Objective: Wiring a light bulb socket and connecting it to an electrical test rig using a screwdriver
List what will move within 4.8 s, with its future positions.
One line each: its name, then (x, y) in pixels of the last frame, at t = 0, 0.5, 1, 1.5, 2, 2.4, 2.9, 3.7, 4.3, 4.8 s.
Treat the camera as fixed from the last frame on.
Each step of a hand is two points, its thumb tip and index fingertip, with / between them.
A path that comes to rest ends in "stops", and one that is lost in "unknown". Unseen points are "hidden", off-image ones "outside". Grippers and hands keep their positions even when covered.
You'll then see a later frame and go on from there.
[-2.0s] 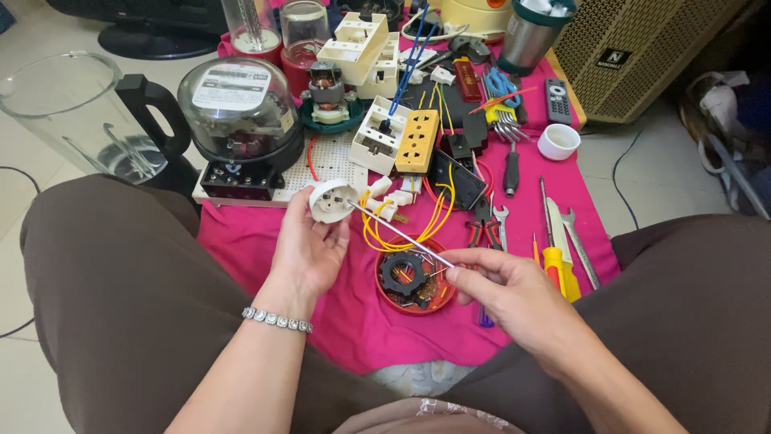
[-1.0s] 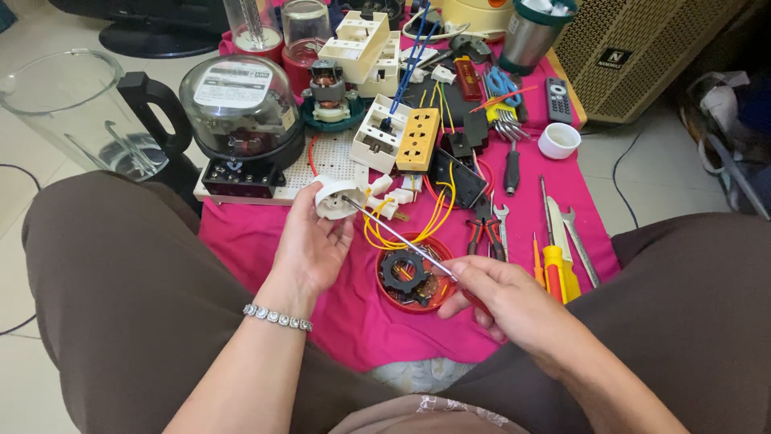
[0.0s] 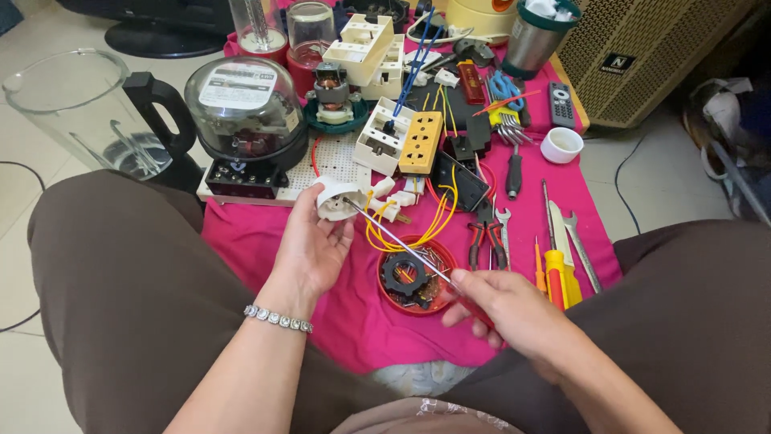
white light bulb socket: (340, 200) (340, 200) (339, 200) (337, 192) (336, 192) (334, 188) (324, 182) (337, 198) (328, 198) (330, 207)
long red-handled screwdriver: (436, 270) (435, 271) (437, 268) (437, 274) (435, 276) (438, 272) (458, 255) (431, 268) (417, 273) (408, 258)
left hand: (315, 188)/(335, 189) (316, 187)/(337, 187) (316, 187)/(335, 189) (311, 181)/(337, 182) (311, 183)/(336, 184) (308, 179)/(336, 180) (305, 182)/(327, 180) (312, 178)/(334, 179) (299, 179)/(333, 181) (306, 196)/(331, 197)
right hand: (462, 271)/(443, 300) (460, 270)/(441, 308) (461, 265)/(439, 296) (457, 273)/(430, 278) (453, 270)/(421, 267) (467, 270)/(424, 265) (464, 260)/(436, 271) (429, 285)/(419, 297) (423, 296)/(409, 270) (423, 283)/(411, 258)

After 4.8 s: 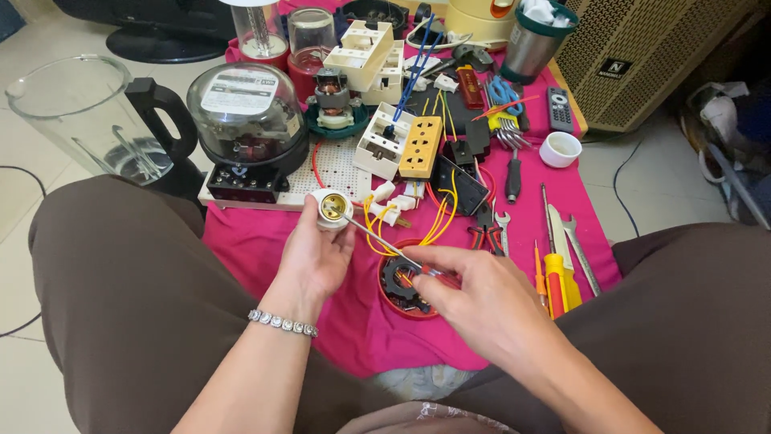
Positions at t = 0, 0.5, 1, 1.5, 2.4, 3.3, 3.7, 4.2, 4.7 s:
long red-handled screwdriver: (410, 260) (402, 253) (399, 254) (401, 256) (398, 271) (392, 274) (410, 274) stops
left hand: (307, 198)/(333, 199) (310, 198)/(332, 198) (306, 199)/(329, 196) (308, 190)/(320, 185) (313, 194)/(329, 195) (315, 205)/(328, 207) stops
right hand: (425, 286)/(413, 261) (421, 279)/(406, 251) (414, 276)/(402, 250) (414, 259)/(397, 250) (404, 284)/(383, 266) (405, 300)/(392, 272) (421, 285)/(412, 264) (415, 291)/(412, 269) (420, 295)/(415, 262)

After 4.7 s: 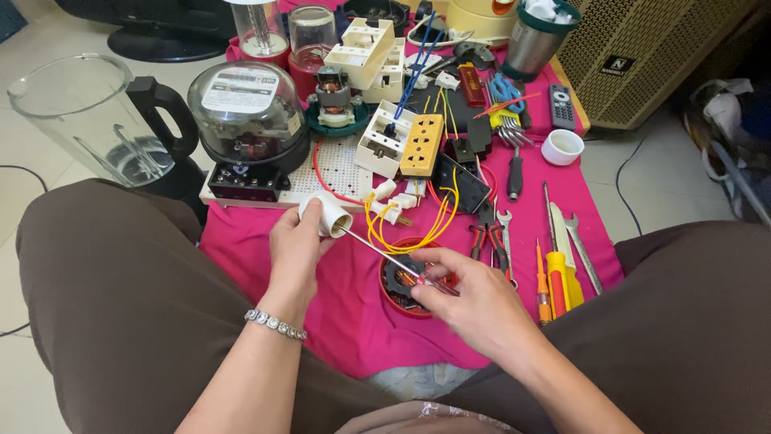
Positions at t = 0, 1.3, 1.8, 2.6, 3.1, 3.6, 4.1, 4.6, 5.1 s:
long red-handled screwdriver: (411, 272) (408, 276) (406, 274) (399, 270) (397, 269) (397, 269) (404, 279) (412, 275) (411, 244)
left hand: (313, 203)/(323, 208) (327, 200)/(329, 207) (329, 203)/(329, 209) (327, 202)/(327, 210) (327, 203)/(327, 209) (324, 205)/(321, 213) (326, 210)/(317, 210) (314, 208)/(305, 212) (307, 193)/(323, 208)
right hand: (420, 295)/(414, 262) (415, 282)/(413, 296) (409, 279)/(403, 289) (403, 278)/(396, 276) (402, 275)/(399, 282) (405, 275)/(398, 283) (413, 286)/(404, 286) (420, 281)/(409, 281) (385, 241)/(384, 242)

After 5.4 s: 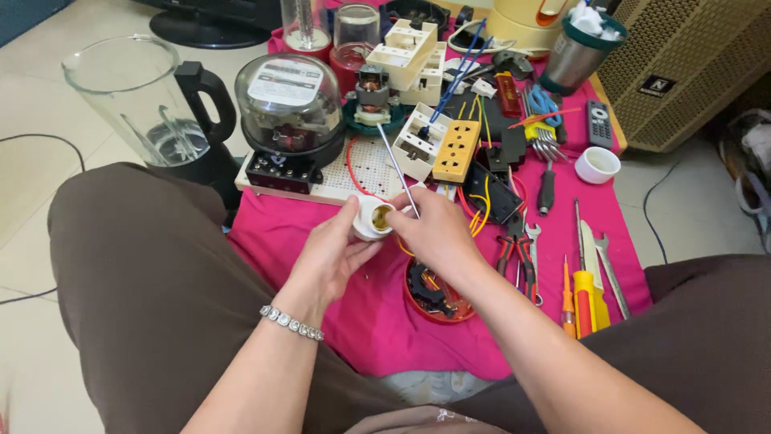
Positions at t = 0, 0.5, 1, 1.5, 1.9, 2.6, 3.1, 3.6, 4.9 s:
white light bulb socket: (373, 218) (370, 210) (363, 238) stops
long red-handled screwdriver: (417, 215) (412, 193) (382, 192) (365, 263) (436, 273) (492, 233) (483, 238) (480, 249) (475, 255)
small metal screw terminal: hidden (339, 234) hidden hidden hidden (436, 229) (438, 234) stops
left hand: (353, 191)/(360, 208) (334, 233)/(334, 231) (329, 227)/(328, 229) (321, 240)/(326, 234) (362, 214)/(363, 205) (428, 231)/(432, 223) (428, 231)/(432, 222) (431, 231)/(437, 225) (432, 234)/(440, 229)
right hand: (388, 215)/(395, 211) (394, 202)/(396, 199) (376, 220)/(380, 217) (371, 274)/(375, 276) (399, 258)/(402, 253) (456, 228)/(455, 222) (448, 239)/(447, 229) (447, 240)/(447, 231) (445, 241)/(443, 236)

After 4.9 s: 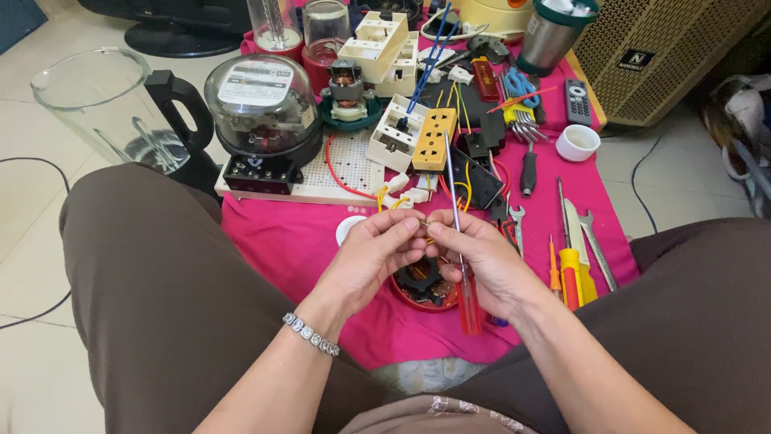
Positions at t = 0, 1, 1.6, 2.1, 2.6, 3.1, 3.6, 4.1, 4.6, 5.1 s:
long red-handled screwdriver: (459, 235) (454, 227) (447, 228) (443, 227) (459, 225) (455, 227) (452, 226) stops
left hand: (415, 219)/(424, 214) (412, 221)/(414, 214) (408, 225)/(402, 217) (410, 220)/(404, 217) (408, 218)/(407, 210) (408, 219)/(408, 211) stops
right hand: (429, 225)/(426, 220) (426, 224)/(424, 218) (420, 236)/(420, 224) (420, 229)/(416, 219) (428, 229)/(427, 221) (426, 228)/(424, 221) (426, 228)/(424, 221) (425, 227)/(418, 225) (415, 235)/(418, 221) (424, 223)/(417, 231)

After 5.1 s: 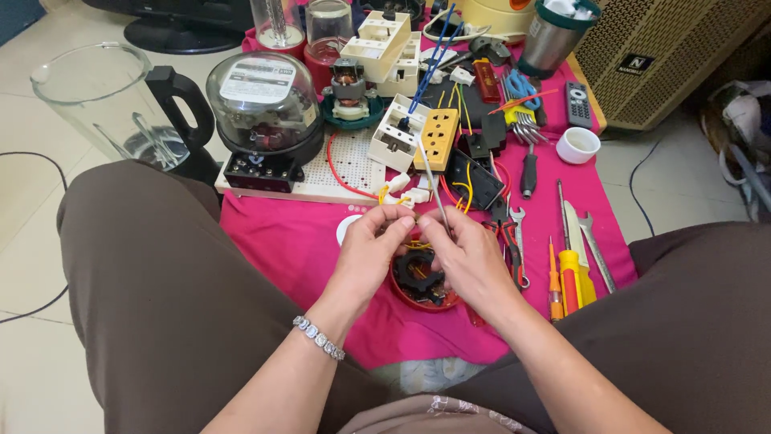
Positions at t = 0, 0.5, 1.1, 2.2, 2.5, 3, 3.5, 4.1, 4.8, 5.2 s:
long red-handled screwdriver: (447, 229) (447, 228) (448, 234) (458, 255) (457, 249) (461, 246) (456, 254) (447, 236) (583, 226) (482, 251)
black notched plastic ring: (419, 272) (419, 272) (419, 272) (419, 272) (419, 272) (419, 272) (419, 272) (422, 261) (536, 242) (540, 243)
small metal screw terminal: (417, 221) (419, 222) (423, 224) (428, 233) (429, 227) (427, 228) hidden hidden hidden hidden
left hand: (410, 222)/(413, 216) (411, 223)/(414, 217) (415, 224)/(418, 218) (423, 233)/(429, 228) (423, 228)/(427, 224) (419, 226)/(423, 228) (414, 222)/(415, 224) (384, 210)/(385, 211) (432, 251)/(429, 251) (417, 227)/(417, 225)
right hand: (425, 225)/(418, 232) (432, 224)/(420, 237) (433, 220)/(421, 238) (435, 230)/(430, 243) (436, 226)/(432, 240) (436, 230)/(430, 237) (433, 218)/(423, 239) (432, 260)/(436, 251) (547, 230)/(565, 241) (464, 258)/(465, 258)

